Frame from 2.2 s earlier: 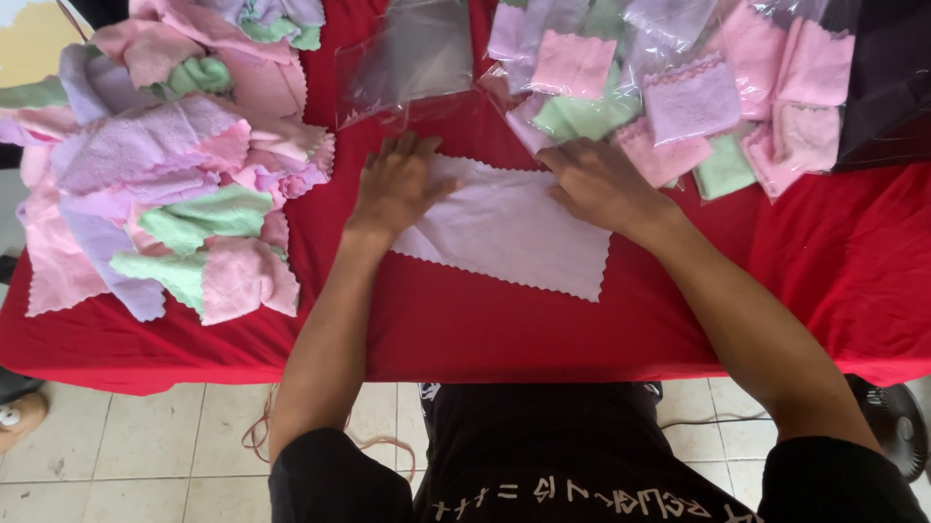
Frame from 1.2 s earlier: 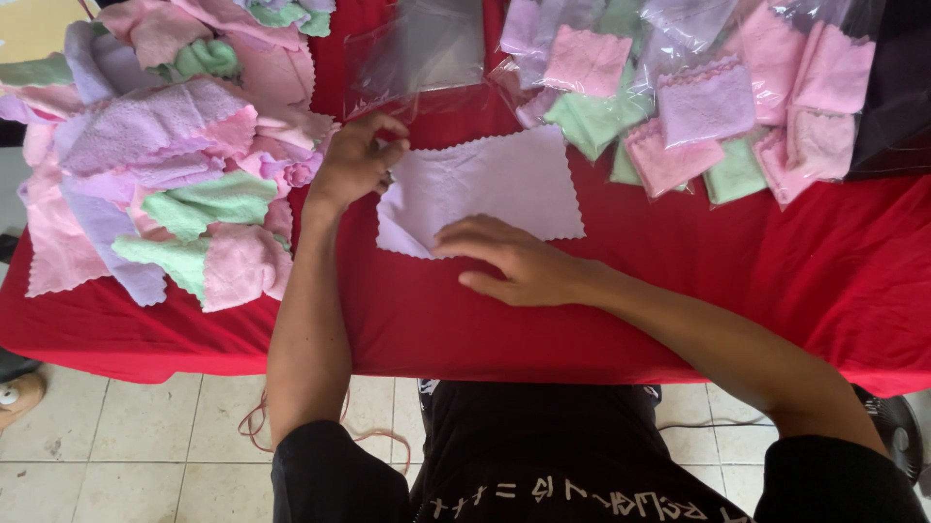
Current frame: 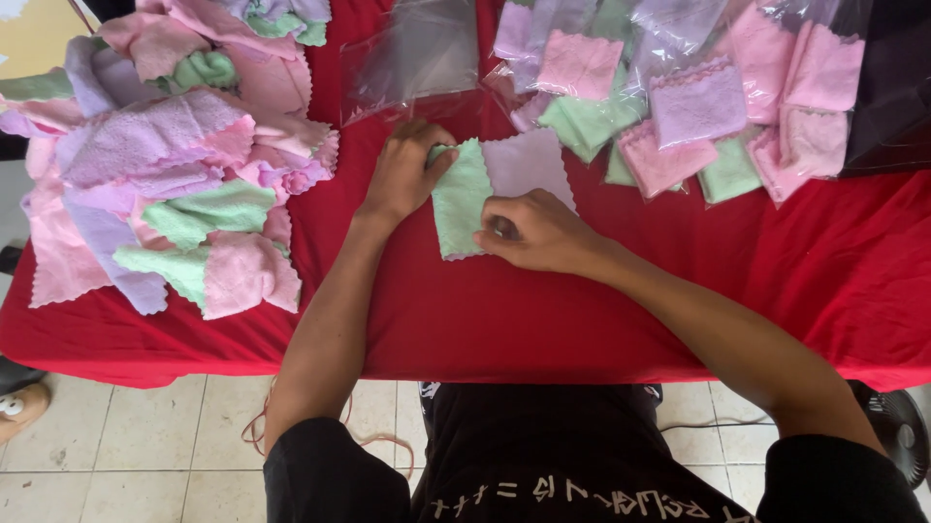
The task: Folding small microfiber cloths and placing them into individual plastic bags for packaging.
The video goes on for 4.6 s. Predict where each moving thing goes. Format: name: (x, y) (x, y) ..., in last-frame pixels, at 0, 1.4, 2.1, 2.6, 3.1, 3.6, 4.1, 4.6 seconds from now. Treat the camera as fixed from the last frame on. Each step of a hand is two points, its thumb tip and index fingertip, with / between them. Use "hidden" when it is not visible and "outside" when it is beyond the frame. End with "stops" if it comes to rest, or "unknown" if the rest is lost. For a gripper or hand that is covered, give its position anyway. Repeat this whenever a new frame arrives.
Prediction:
green and lavender cloth: (499, 190) (499, 194) (483, 198) (467, 194) stops
left hand: (449, 155)/(452, 146) (466, 214)/(471, 187) (480, 179)/(471, 147) (447, 153)/(439, 117) (450, 142)/(441, 139) (443, 145)/(437, 124) (448, 153)/(447, 143) (445, 140)/(446, 127)
right hand: (479, 236)/(487, 237) (551, 212)/(562, 173) (524, 204)/(524, 148) (480, 231)/(472, 231) (486, 211)/(479, 213) (464, 239)/(457, 244) (450, 256)/(458, 260) (453, 247)/(455, 254)

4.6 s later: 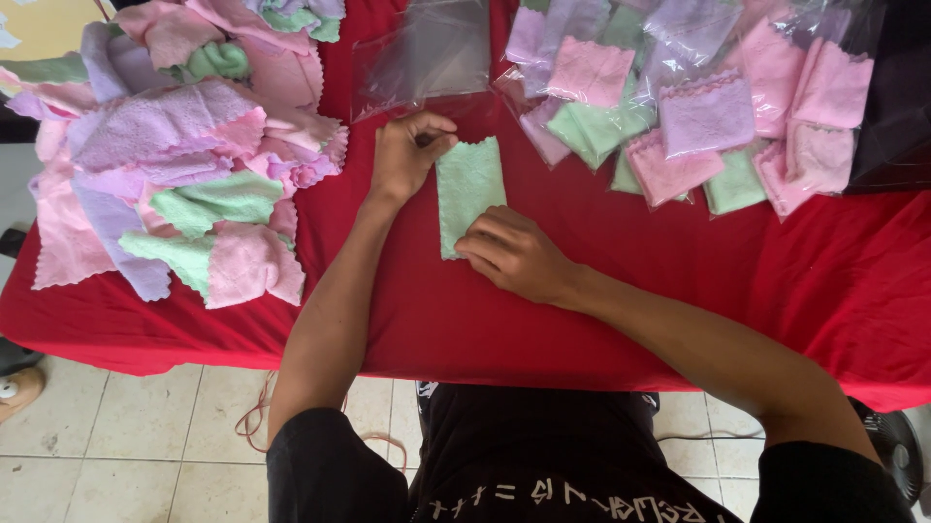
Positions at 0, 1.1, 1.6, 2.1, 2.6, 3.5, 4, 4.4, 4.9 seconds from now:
green and lavender cloth: (471, 193) (486, 202) (476, 200) (478, 194) (501, 177) (498, 207) stops
left hand: (456, 139)/(457, 127) (492, 180)/(494, 173) (471, 144)/(455, 140) (497, 151)/(474, 142) (489, 146)/(497, 133) (464, 208)/(501, 195) (492, 210)/(493, 164) (443, 108)/(447, 91) (412, 87)/(395, 81)
right hand: (460, 246)/(461, 253) (457, 290)/(433, 247) (473, 288)/(445, 270) (498, 188)/(500, 163) (531, 148)/(520, 150) (539, 197)/(503, 195) (502, 217)/(493, 171) (516, 203)/(502, 162) (514, 205)/(504, 179)

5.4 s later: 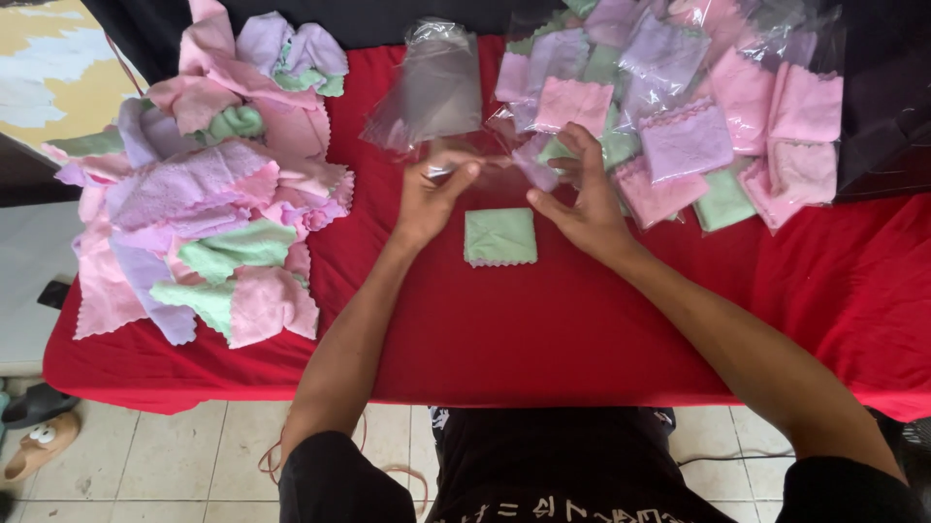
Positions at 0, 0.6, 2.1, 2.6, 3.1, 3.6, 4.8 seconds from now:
green and lavender cloth: (500, 237) (500, 237) (500, 237) (500, 237) (500, 237) (496, 236) (516, 197)
clear plastic bag: (492, 163) (503, 167) (490, 178) (487, 173) (476, 168) (403, 148) (454, 142)
left hand: (486, 166)/(486, 158) (485, 163)/(485, 155) (480, 158)/(482, 185) (466, 157)/(479, 160) (468, 147)/(454, 117) (367, 117)/(346, 89) (441, 133)/(450, 104)
right hand: (529, 194)/(569, 125) (544, 184)/(546, 175) (543, 192)/(510, 190) (542, 205)/(505, 199) (530, 220)/(487, 175) (501, 223)/(512, 197) (530, 180)/(554, 154)

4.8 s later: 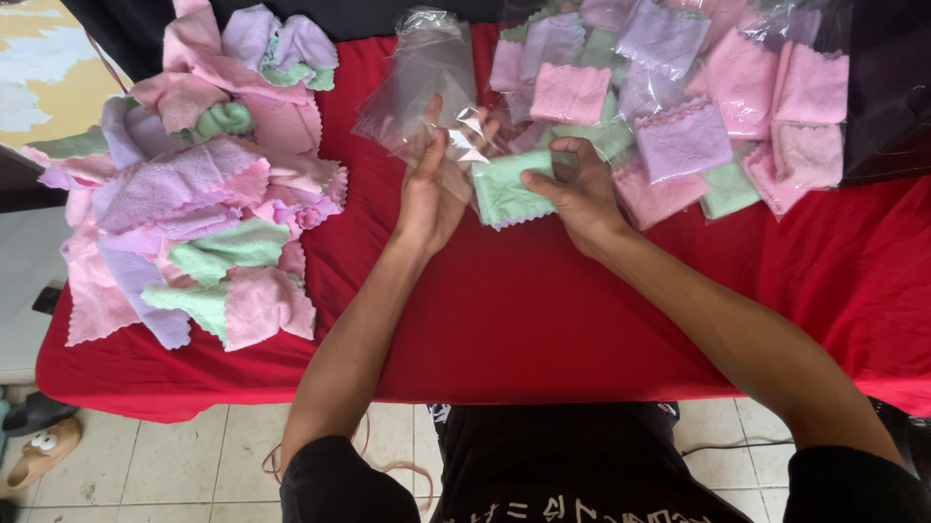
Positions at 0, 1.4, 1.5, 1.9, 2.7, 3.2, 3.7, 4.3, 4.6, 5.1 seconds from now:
green and lavender cloth: (514, 189) (511, 198) (513, 199) (518, 192) (477, 169) (477, 165) (469, 168) (464, 181) stops
clear plastic bag: (448, 134) (478, 130) (484, 138) (487, 129) (440, 114) (441, 103) (433, 106) (442, 131) (455, 148) (458, 161)
left hand: (435, 125)/(443, 94) (491, 149)/(499, 108) (502, 168)/(495, 108) (518, 185)/(506, 128) (387, 125)/(459, 105) (408, 134)/(471, 106) (422, 126)/(461, 101) (402, 133)/(477, 110) (446, 156)/(488, 122) (396, 145)/(457, 114)
right hand: (528, 171)/(551, 144) (527, 169)/(548, 141) (521, 168)/(541, 136) (528, 158)/(557, 138) (489, 229)/(476, 165) (485, 235)/(465, 174) (487, 228)/(464, 165) (478, 244)/(459, 184) (475, 246)/(452, 184) (473, 249)/(449, 191)

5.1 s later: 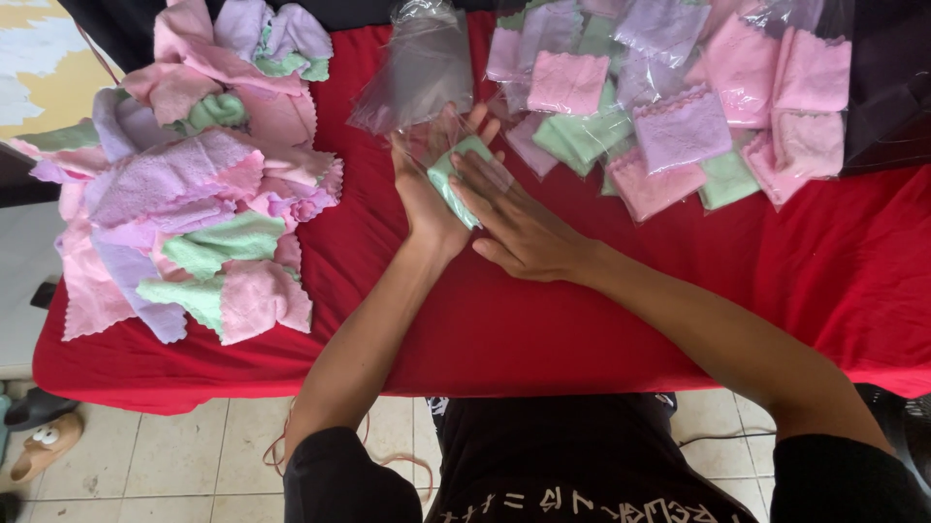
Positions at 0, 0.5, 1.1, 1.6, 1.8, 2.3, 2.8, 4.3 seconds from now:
green and lavender cloth: (464, 177) (466, 173) (466, 171) (465, 163) (462, 156) (446, 145) (502, 118) (736, 51)
clear plastic bag: (454, 153) (463, 167) (474, 180) (476, 177) (477, 168) (462, 147) (502, 87) (739, 40)
left hand: (391, 137)/(453, 105) (406, 109)/(473, 110) (400, 110)/(477, 107) (418, 126)/(484, 112) (389, 105)/(463, 104) (428, 115)/(433, 107) (500, 153)/(491, 135) (312, 167)/(311, 155)
right hand: (470, 242)/(445, 183) (476, 235)/(454, 179) (480, 231)/(455, 172) (477, 232)/(458, 170) (487, 232)/(457, 174) (525, 193)/(507, 161) (559, 150)/(542, 124) (558, 167)/(554, 179)

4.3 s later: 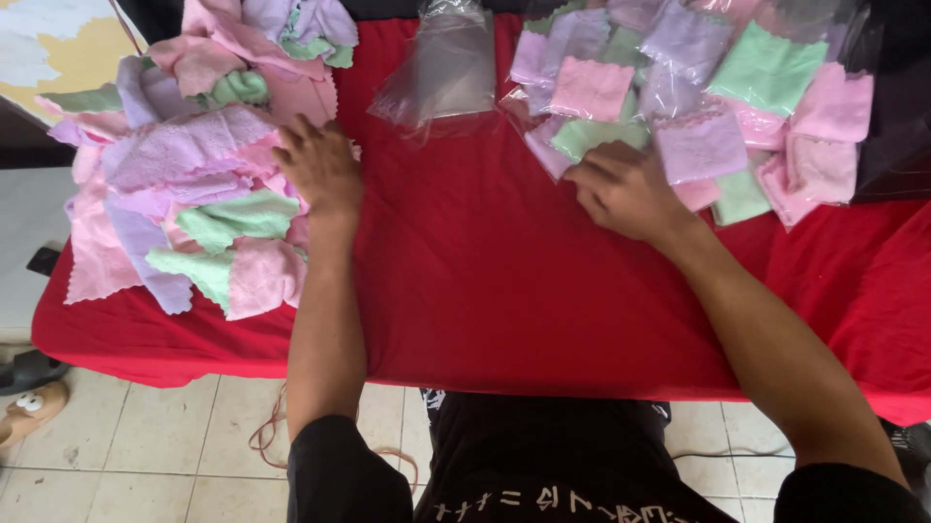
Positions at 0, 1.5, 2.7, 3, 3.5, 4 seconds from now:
pink and green cloth: (308, 150) (507, 233) (487, 242) (493, 242) (520, 233) (521, 233)
left hand: (330, 152)/(330, 141) (471, 216)/(470, 200) (397, 225)/(388, 217) (403, 222)/(391, 222) (483, 199)/(468, 209) (487, 197)/(497, 183)
right hand: (577, 171)/(573, 183) (573, 202)/(558, 217) (488, 237)/(460, 212) (476, 336)/(432, 319) (485, 263)/(458, 245) (521, 268)/(506, 257)

